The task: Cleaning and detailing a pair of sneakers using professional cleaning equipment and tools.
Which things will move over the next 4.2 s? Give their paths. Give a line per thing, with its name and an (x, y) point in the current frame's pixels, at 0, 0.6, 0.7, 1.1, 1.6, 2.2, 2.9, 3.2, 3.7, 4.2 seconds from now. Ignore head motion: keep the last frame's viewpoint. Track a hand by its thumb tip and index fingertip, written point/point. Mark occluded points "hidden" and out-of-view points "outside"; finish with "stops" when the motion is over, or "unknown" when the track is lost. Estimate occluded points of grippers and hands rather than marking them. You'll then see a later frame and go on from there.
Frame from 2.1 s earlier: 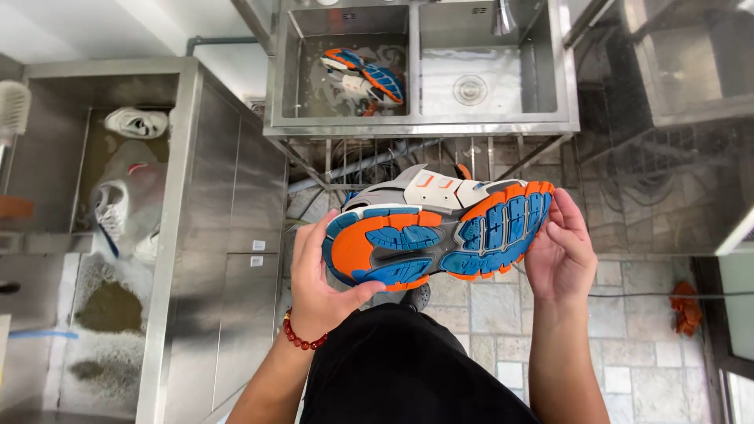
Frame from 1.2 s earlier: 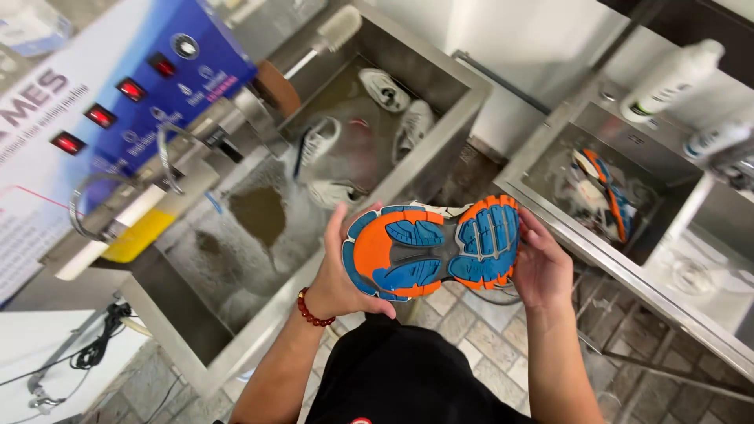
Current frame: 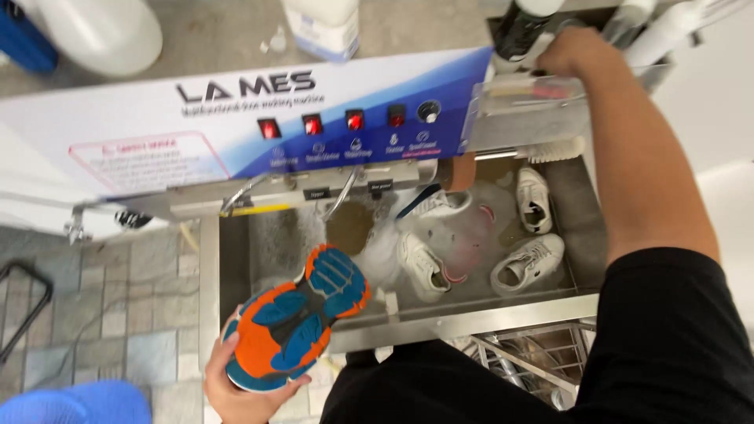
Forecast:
orange, blue and white sneaker: (295, 320) (342, 316) (347, 311) (352, 299) (346, 292) (362, 303) (358, 304) (364, 302) (356, 304) (355, 320)
green-handled screwdriver: (562, 106) (577, 136) (524, 273) (438, 338) (431, 347) (429, 312) (424, 308) (430, 286) (464, 315) (472, 356)
left hand: (308, 379)/(239, 335) (360, 385)/(284, 340) (365, 380)/(291, 334) (366, 374)/(302, 319) (365, 360)/(304, 311) (362, 388)/(307, 325) (359, 391)/(313, 328) (356, 376)/(321, 305) (337, 385)/(286, 313) (242, 351)/(308, 298)
right hand: (541, 64)/(557, 59) (515, 204)/(512, 190) (503, 283)/(503, 266) (439, 346)/(442, 327) (418, 338)/(432, 324) (426, 325)/(436, 307) (416, 315)/(420, 300) (419, 290)/(427, 275) (459, 321)/(465, 308) (466, 365)/(471, 346)

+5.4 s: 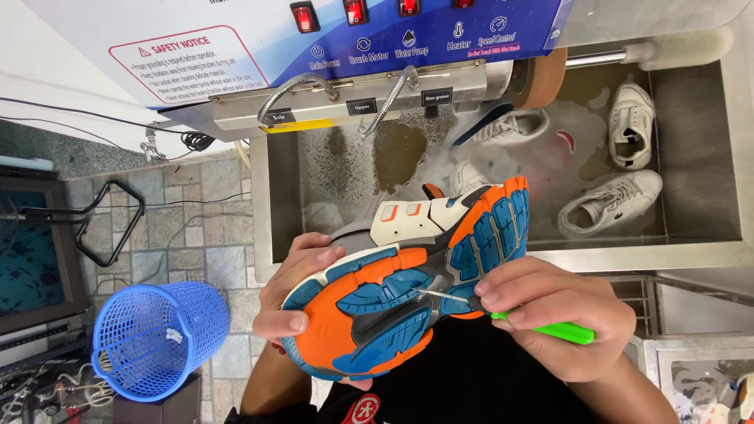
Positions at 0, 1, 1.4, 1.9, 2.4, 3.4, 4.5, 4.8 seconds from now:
orange, blue and white sneaker: (406, 277) (398, 253) (372, 249) (352, 249) (339, 260) (379, 223) (348, 233) (350, 236)
green-handled screwdriver: (518, 318) (553, 276) (581, 245) (572, 261) (580, 267) (566, 268) (526, 276) (494, 279)
left hand: (378, 381)/(324, 301) (383, 352)/(325, 287) (249, 274)/(303, 208) (206, 309)/(263, 259) (181, 339)/(243, 299) (251, 192)/(292, 172) (331, 329)/(276, 286) (343, 335)/(284, 299)
right hand: (502, 325)/(515, 315) (530, 276)/(545, 261) (570, 249)/(580, 238) (567, 271)/(574, 250) (571, 280)/(583, 261) (551, 275)/(549, 266) (512, 268)/(502, 253) (464, 269)/(468, 258)

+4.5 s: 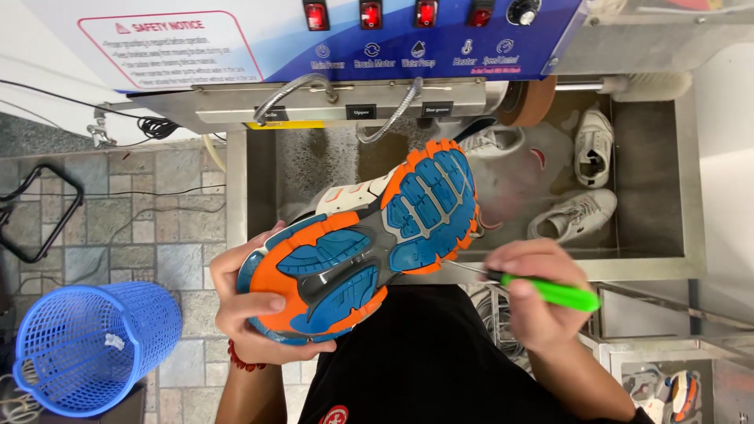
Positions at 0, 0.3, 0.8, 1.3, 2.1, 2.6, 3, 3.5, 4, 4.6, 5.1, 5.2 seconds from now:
orange, blue and white sneaker: (359, 241) (363, 244) (363, 244) (367, 242) (376, 221) (364, 236) (376, 233) (387, 212) (386, 228) (396, 234) (394, 224) (397, 226)
green-handled screwdriver: (536, 289) (505, 291) (492, 303) (497, 309) (473, 305) (513, 289) (515, 286) (468, 289) (571, 269) (509, 317) (519, 246) (519, 251)
left hand: (338, 341)/(285, 297) (352, 348)/(297, 312) (358, 344)/(314, 316) (360, 347)/(306, 318) (380, 317)/(332, 302) (297, 339)/(314, 253) (376, 335)/(319, 334) (394, 315)/(360, 309) (384, 327)/(329, 317) (397, 340)/(362, 334) (395, 309)/(351, 277) (394, 314)/(350, 274)
right hand: (523, 281)/(511, 265) (475, 280)/(479, 269) (459, 276)/(470, 274) (461, 286)/(470, 279) (459, 262)/(468, 254) (480, 279)/(492, 265) (477, 271)/(489, 261) (464, 240)/(478, 235) (539, 254)/(535, 246) (468, 288)/(481, 275) (498, 226)/(510, 217) (496, 235)/(508, 222)

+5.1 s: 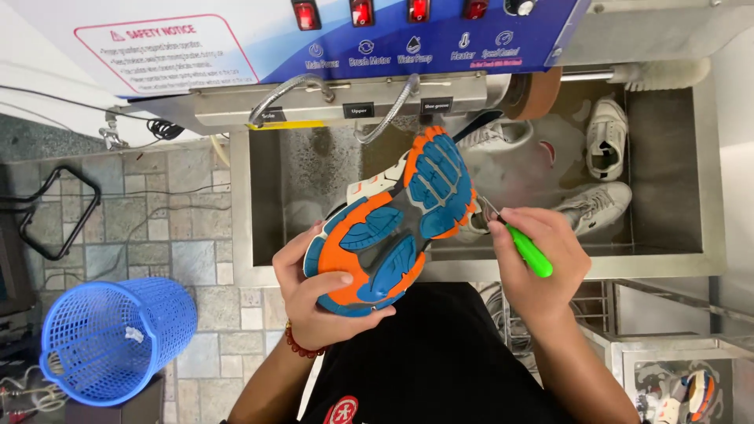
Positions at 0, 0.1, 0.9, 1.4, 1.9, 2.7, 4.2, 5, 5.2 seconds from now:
orange, blue and white sneaker: (391, 221) (394, 223) (405, 233) (406, 236) (412, 232) (415, 241) (425, 232) (364, 232) (358, 231)
green-handled screwdriver: (521, 243) (522, 248) (474, 348) (518, 313) (549, 282) (500, 295) (523, 300) outside outside
left hand: (394, 306)/(346, 275) (392, 311)/(345, 273) (397, 332)/(357, 291) (392, 337)/(351, 297) (388, 328)/(347, 284) (395, 340)/(362, 303) (389, 322)/(350, 269) (363, 297)/(311, 264) (349, 296)/(297, 258)
right hand: (500, 222)/(512, 213) (498, 231)/(509, 218) (433, 348)/(436, 333) (477, 310)/(488, 293) (518, 280)/(532, 267) (461, 285)/(472, 269) (501, 301)/(518, 279) outside outside

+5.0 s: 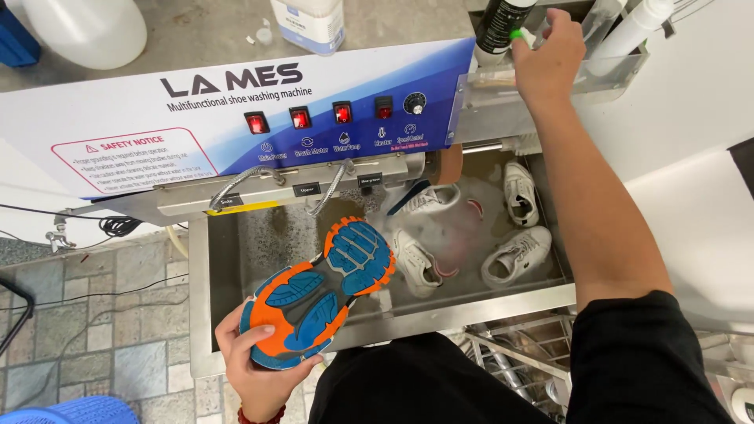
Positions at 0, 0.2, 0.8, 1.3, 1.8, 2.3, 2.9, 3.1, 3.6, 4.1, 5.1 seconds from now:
orange, blue and white sneaker: (318, 292) (315, 291) (400, 292) (522, 397) outside outside outside outside outside outside outside
green-handled screwdriver: (518, 35) (494, 66) (494, 66) (494, 66) hidden hidden hidden hidden hidden hidden hidden
left hand: (324, 355)/(271, 327) (309, 354)/(258, 324) (332, 341)/(323, 279) (449, 421)/(478, 351) outside outside outside outside outside unknown
right hand: (528, 42)/(548, 19) (520, 80)/(528, 68) (510, 318)/(513, 286) outside outside outside outside outside outside outside outside

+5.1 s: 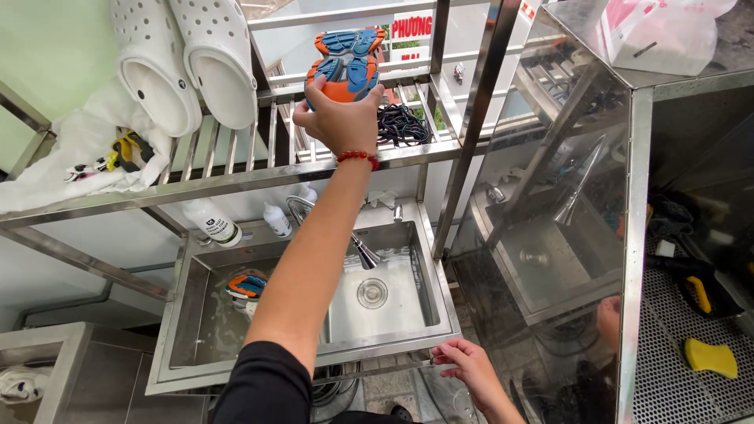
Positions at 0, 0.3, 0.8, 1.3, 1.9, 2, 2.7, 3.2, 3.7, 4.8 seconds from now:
orange, blue and white sneaker: (346, 65) (353, 80) (361, 106) (349, 105) (382, 88) (377, 82) (356, 91) (297, 122) hidden hidden
left hand: (375, 86)/(320, 78) (344, 90)/(318, 79) (267, 292)/(263, 286) outside outside outside/(232, 419) outside outside outside outside
right hand: (446, 343)/(438, 347) (439, 339)/(431, 344) (403, 336)/(401, 337) (311, 82)/(343, 52) (360, 87)/(399, 47) (356, 86)/(394, 49) (337, 80)/(376, 54) (288, 240)/(285, 219) (263, 316)/(265, 282) (260, 309)/(273, 299)

